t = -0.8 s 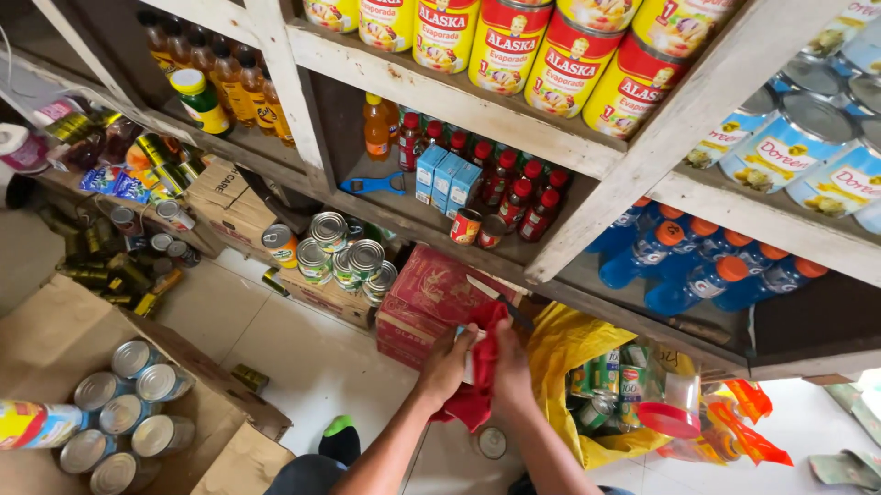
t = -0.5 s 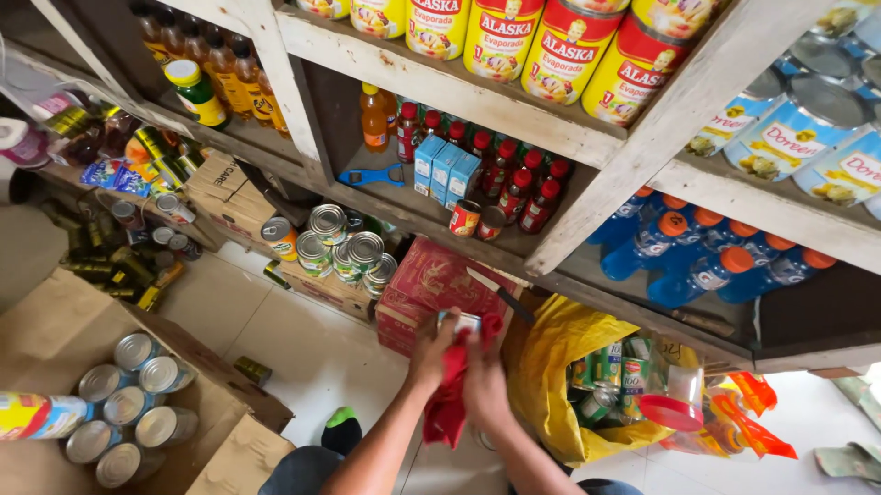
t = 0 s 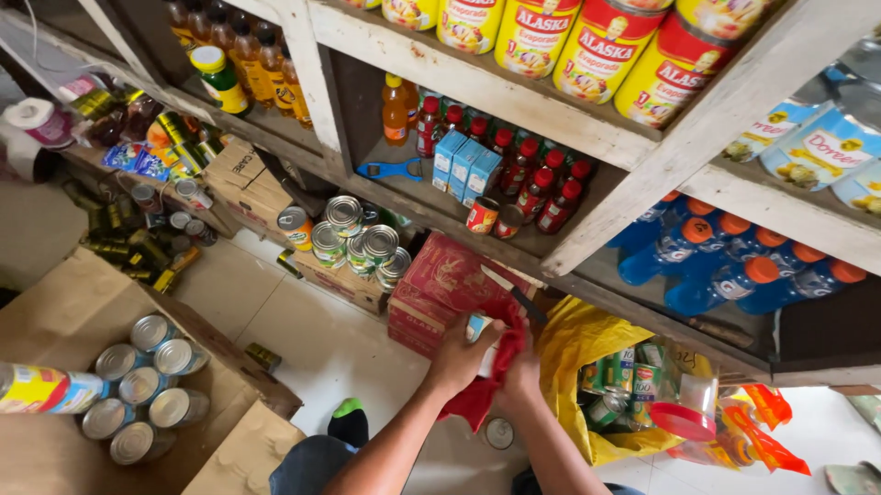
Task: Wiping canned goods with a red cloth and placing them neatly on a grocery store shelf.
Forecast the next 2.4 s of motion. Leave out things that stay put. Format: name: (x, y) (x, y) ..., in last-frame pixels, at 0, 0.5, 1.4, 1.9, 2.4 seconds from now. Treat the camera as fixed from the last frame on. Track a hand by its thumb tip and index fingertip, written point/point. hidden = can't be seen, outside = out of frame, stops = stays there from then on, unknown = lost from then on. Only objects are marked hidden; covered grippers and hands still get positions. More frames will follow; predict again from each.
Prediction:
red cloth: (491, 371) (502, 371) (486, 354) (490, 356) (483, 361)
small blue and white carton: (485, 342) (495, 345) (473, 319) (481, 323) (485, 313)
left hand: (498, 327)/(491, 326) (511, 321)/(509, 333) (490, 313)/(496, 318) (500, 313)/(491, 318) (490, 301)/(482, 300)
right hand: (516, 334)/(520, 319) (529, 333)/(524, 320) (502, 338)/(499, 324) (486, 333)/(508, 321) (501, 337)/(510, 329)

